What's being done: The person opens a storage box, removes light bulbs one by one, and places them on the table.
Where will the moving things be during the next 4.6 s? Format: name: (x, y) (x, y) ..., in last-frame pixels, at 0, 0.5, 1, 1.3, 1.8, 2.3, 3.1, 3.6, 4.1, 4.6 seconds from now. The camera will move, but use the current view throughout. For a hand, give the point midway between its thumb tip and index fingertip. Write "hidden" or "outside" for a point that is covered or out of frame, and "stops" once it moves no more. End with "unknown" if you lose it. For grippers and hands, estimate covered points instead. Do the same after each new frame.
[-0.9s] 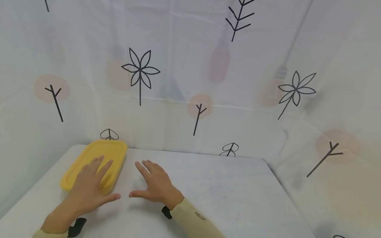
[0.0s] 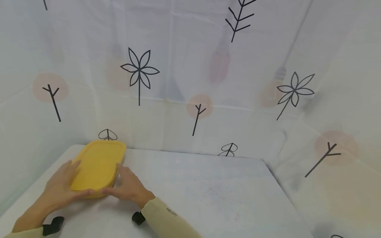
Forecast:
yellow storage box: (96, 178) (96, 178) (96, 178) (96, 178) (104, 177) (114, 177) (126, 178) (135, 178) (142, 178) (152, 178)
yellow box lid: (96, 165) (96, 166) (95, 166) (96, 166) (104, 165) (114, 166) (126, 167) (135, 168) (143, 168) (152, 168)
left hand: (91, 175) (83, 177) (82, 177) (82, 178) (92, 178) (103, 179) (116, 180) (124, 181) (132, 181) (144, 181)

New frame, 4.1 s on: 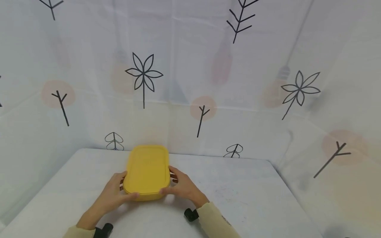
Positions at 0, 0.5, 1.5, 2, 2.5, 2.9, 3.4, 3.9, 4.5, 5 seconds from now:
yellow storage box: (148, 180) (157, 179) (172, 179) (178, 179) (178, 179) (178, 175) stops
yellow box lid: (148, 170) (157, 169) (172, 169) (177, 169) (177, 170) (177, 169) (177, 167) (175, 164) (166, 162) (155, 161)
left hand: (138, 182) (149, 182) (164, 181) (169, 181) (169, 181) (169, 181) (168, 180) (165, 177) (155, 176) (143, 175)
right hand: (169, 178) (178, 178) (192, 179) (197, 180) (197, 180) (197, 180) (197, 178) (194, 176) (184, 173) (173, 172)

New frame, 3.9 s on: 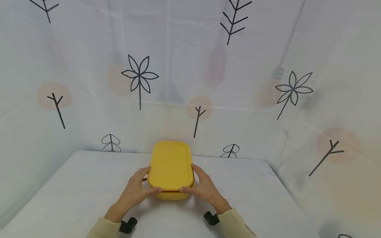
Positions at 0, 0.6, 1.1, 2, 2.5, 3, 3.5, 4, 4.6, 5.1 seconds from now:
yellow box lid: (171, 165) (162, 163) (151, 162) (131, 162) (122, 164) (115, 165) (113, 171) (115, 173) (116, 176) (116, 177)
left hand: (162, 178) (152, 176) (140, 176) (118, 176) (108, 177) (100, 179) (98, 181) (99, 184) (100, 187) (101, 189)
right hand: (191, 176) (180, 173) (169, 173) (149, 173) (139, 175) (131, 176) (131, 182) (132, 184) (133, 187) (133, 189)

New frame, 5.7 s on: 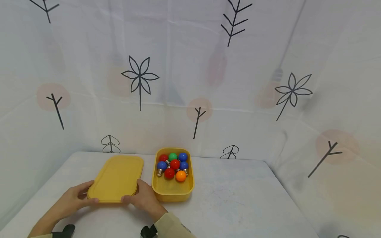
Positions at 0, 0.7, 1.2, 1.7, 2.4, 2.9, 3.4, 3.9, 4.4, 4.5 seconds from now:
left hand: (100, 192) (100, 190) (109, 188) (125, 189) (148, 190) (162, 185) (166, 182) stops
right hand: (134, 191) (133, 190) (136, 184) (146, 179) (171, 174) (177, 174) (180, 174) (180, 176) (180, 180) (180, 181)

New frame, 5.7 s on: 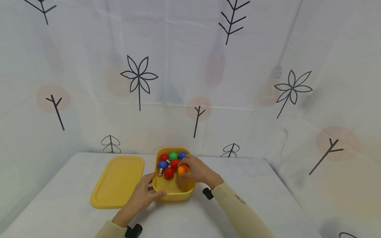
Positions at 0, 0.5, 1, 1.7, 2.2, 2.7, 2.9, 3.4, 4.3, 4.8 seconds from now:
orange light bulb: (183, 170) (191, 161) (198, 160) (200, 165) (200, 167) (200, 168) (200, 168) (200, 168) hidden hidden
right hand: (184, 173) (192, 164) (200, 161) (203, 167) (203, 168) (203, 169) (203, 169) (203, 167) (190, 163) (182, 165)

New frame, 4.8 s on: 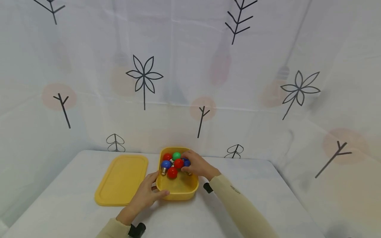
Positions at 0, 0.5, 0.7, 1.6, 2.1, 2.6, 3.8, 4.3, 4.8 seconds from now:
red light bulb: (179, 163) (179, 163) (179, 163) (181, 162) (187, 158) (197, 157) (213, 165) (214, 167) (213, 168)
right hand: (186, 165) (181, 166) (181, 165) (182, 164) (189, 160) (201, 160) (217, 167) (217, 169) (217, 170)

